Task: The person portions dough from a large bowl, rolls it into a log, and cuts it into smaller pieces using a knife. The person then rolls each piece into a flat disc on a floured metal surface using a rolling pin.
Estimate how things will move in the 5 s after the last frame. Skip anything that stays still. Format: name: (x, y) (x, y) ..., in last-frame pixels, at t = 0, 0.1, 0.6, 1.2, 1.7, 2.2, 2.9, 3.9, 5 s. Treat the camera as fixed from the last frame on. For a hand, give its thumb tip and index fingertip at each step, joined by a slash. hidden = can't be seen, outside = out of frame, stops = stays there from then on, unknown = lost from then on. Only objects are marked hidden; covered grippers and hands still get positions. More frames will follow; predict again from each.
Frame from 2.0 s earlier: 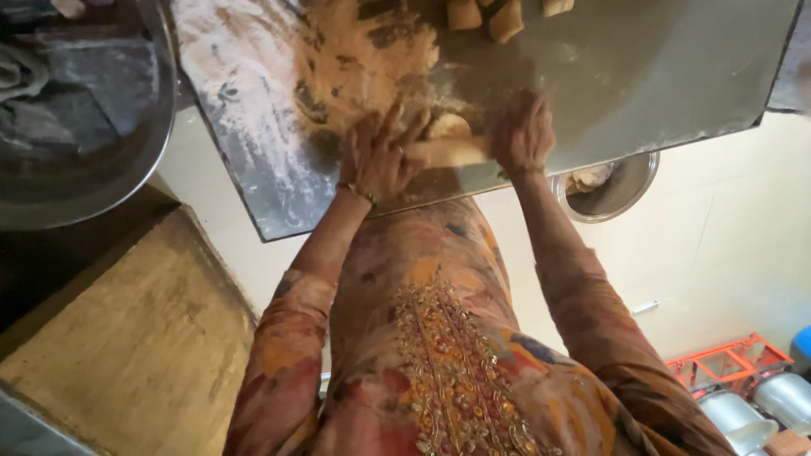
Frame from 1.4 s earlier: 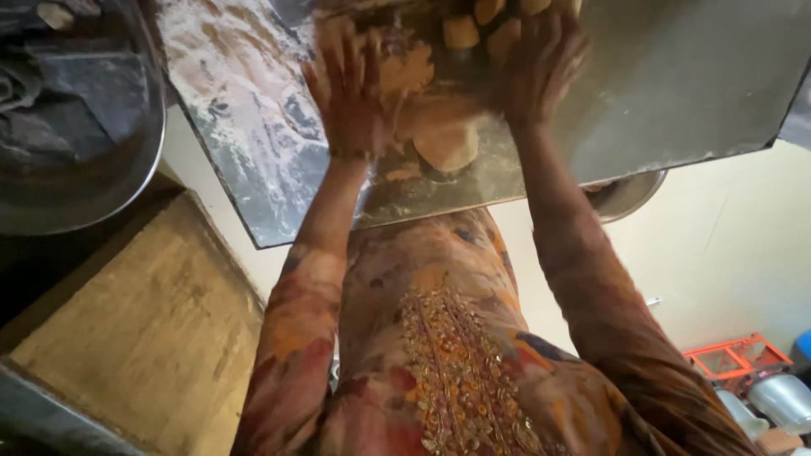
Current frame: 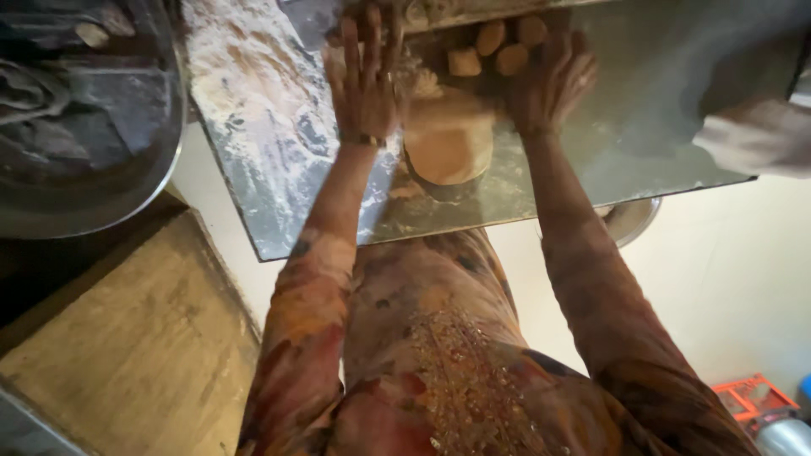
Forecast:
wooden rolling pin: (450, 111) (452, 157) (454, 209) (463, 213) (474, 190) (488, 196) (478, 230) (483, 136) (463, 229)
flat dough disc: (449, 142) (451, 132) (458, 134) (477, 157) (477, 144) (481, 138) (499, 151) (482, 164) (496, 146)
left hand: (411, 89)/(393, 36) (418, 149)/(398, 89) (419, 224)/(422, 199) (439, 225)/(438, 187) (444, 174)/(434, 125) (461, 205)/(458, 164) (437, 233)/(449, 217) (456, 120)/(446, 70) (431, 236)/(439, 214)
right hand: (517, 65)/(561, 37) (511, 107)/(553, 78) (485, 133)/(487, 123) (517, 196)/(518, 176) (533, 156)/(570, 129) (547, 174)/(578, 146) (525, 170)/(528, 166) (538, 99)/(585, 74) (526, 160)/(528, 141)

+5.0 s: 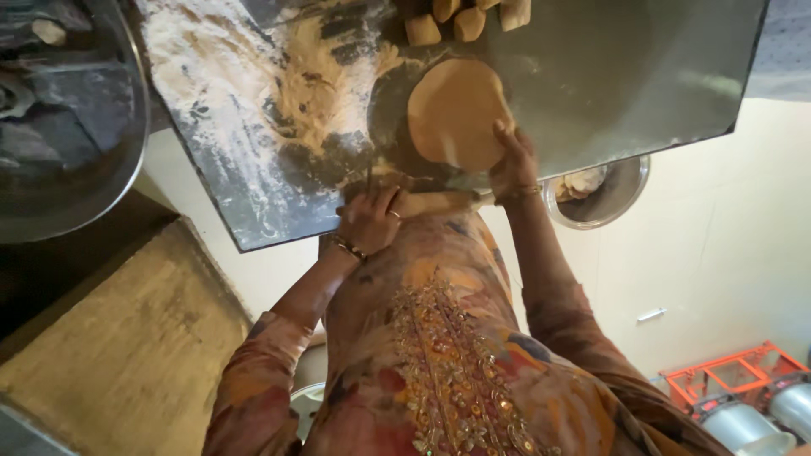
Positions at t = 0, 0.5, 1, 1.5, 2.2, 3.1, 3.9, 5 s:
wooden rolling pin: (431, 203) (425, 186) (432, 133) (435, 114) (448, 204) (446, 221) (456, 114) (403, 169)
flat dough disc: (459, 114) (437, 121) (431, 139) (429, 135) (442, 139) (457, 138) (445, 136) (390, 130)
left hand: (399, 212)/(404, 188) (398, 209)/(398, 182) (393, 135)/(379, 86) (402, 132)/(380, 78) (415, 210)/(420, 190) (404, 212)/(415, 187) (430, 86)/(417, 37) (407, 144)/(402, 113)
right hand: (490, 125)/(491, 106) (482, 171)/(465, 155) (486, 109)/(527, 73) (499, 104)/(538, 74) (489, 173)/(506, 150) (495, 186)/(500, 168) (526, 58)/(561, 23) (425, 176)/(428, 151)

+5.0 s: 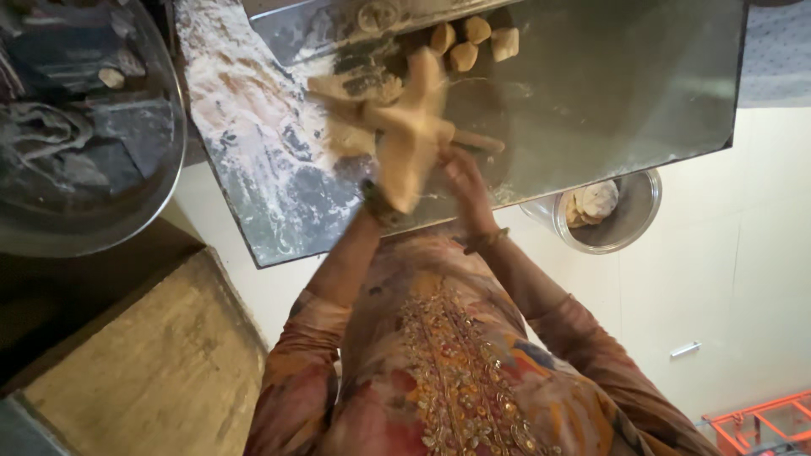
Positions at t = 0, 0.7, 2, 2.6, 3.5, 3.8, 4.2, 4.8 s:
wooden rolling pin: (405, 122) (405, 122) (393, 155) (416, 185) (437, 184) (426, 192) (428, 197) (427, 147)
flat dough disc: (412, 130) (479, 147) (519, 99) stops
small dough piece: (504, 44) (504, 44) (503, 61) (400, 136) hidden hidden hidden (432, 163)
left hand: (427, 144)/(423, 116) (479, 163)/(463, 112) (386, 172)/(392, 149) (326, 110)/(299, 87) (413, 201)/(413, 186) (405, 210)/(406, 195) (412, 211)/(414, 187) (396, 146)/(377, 107)
right hand: (444, 170)/(447, 147) (470, 160)/(464, 117) (480, 56)/(488, 42) (387, 133)/(390, 111) (410, 113)/(412, 73) (421, 133)/(408, 119) (449, 141)/(439, 134) (482, 104)/(507, 80)

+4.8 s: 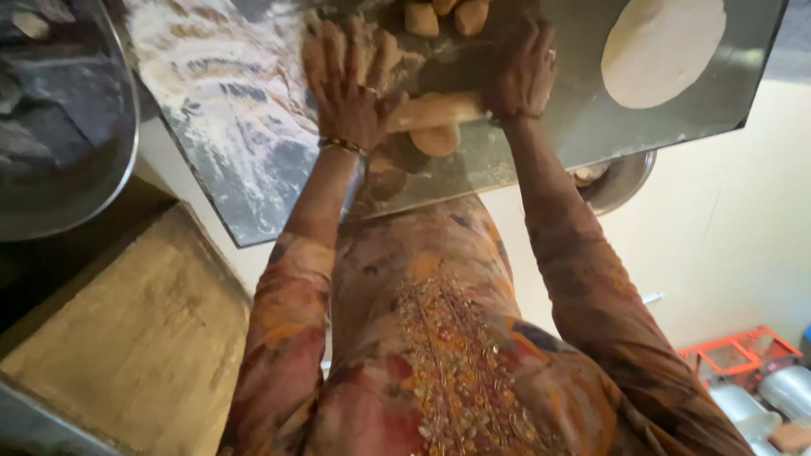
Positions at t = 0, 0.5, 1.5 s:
wooden rolling pin: (433, 111) (434, 123) (439, 159)
left hand: (400, 109)/(380, 60) (402, 107)/(382, 58) (418, 168)/(394, 110)
right hand: (495, 66)/(526, 40) (492, 91)/(533, 58) (500, 130)/(530, 104)

